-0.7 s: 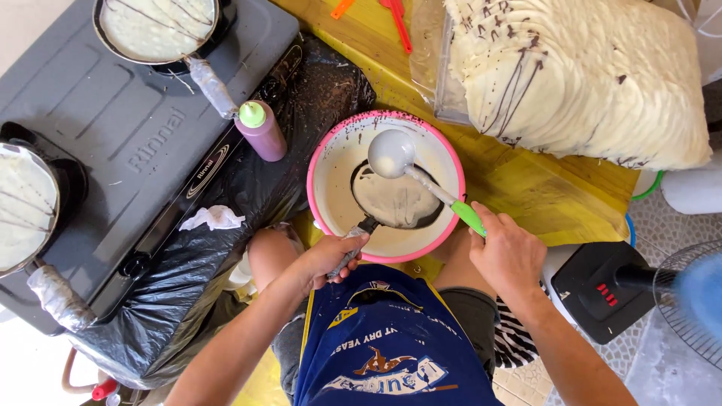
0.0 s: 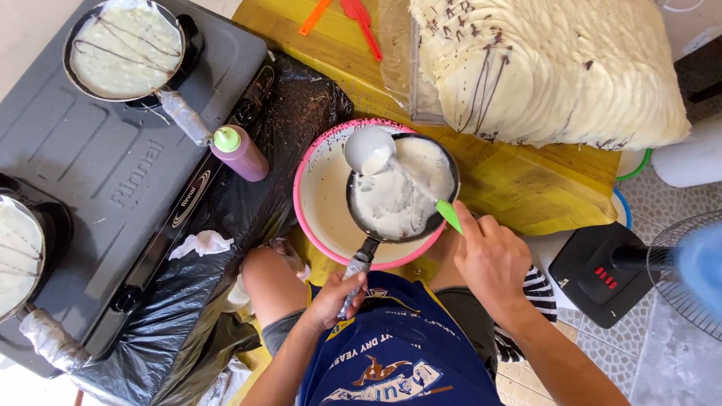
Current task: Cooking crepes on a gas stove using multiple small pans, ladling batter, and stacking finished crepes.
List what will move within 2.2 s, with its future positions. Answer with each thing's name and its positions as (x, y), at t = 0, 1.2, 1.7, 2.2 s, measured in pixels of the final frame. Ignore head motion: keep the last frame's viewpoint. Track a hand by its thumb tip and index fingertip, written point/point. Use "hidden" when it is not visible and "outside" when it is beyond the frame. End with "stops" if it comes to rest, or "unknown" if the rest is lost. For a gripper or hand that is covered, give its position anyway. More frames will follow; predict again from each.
small black crepe pan with wrapped handle: (402, 189) (366, 192) (357, 197) (188, 173)
metal ladle with green handle: (408, 178) (408, 241) (401, 249) hidden
small black crepe pan with wrapped handle: (10, 259) (10, 259) (10, 259) outside
left hand: (366, 272)/(366, 287) (307, 257)/(299, 264) (321, 257)/(314, 262) (220, 294)/(224, 303)
right hand: (470, 231)/(457, 209) (422, 255)/(427, 250) (209, 309)/(204, 300) outside

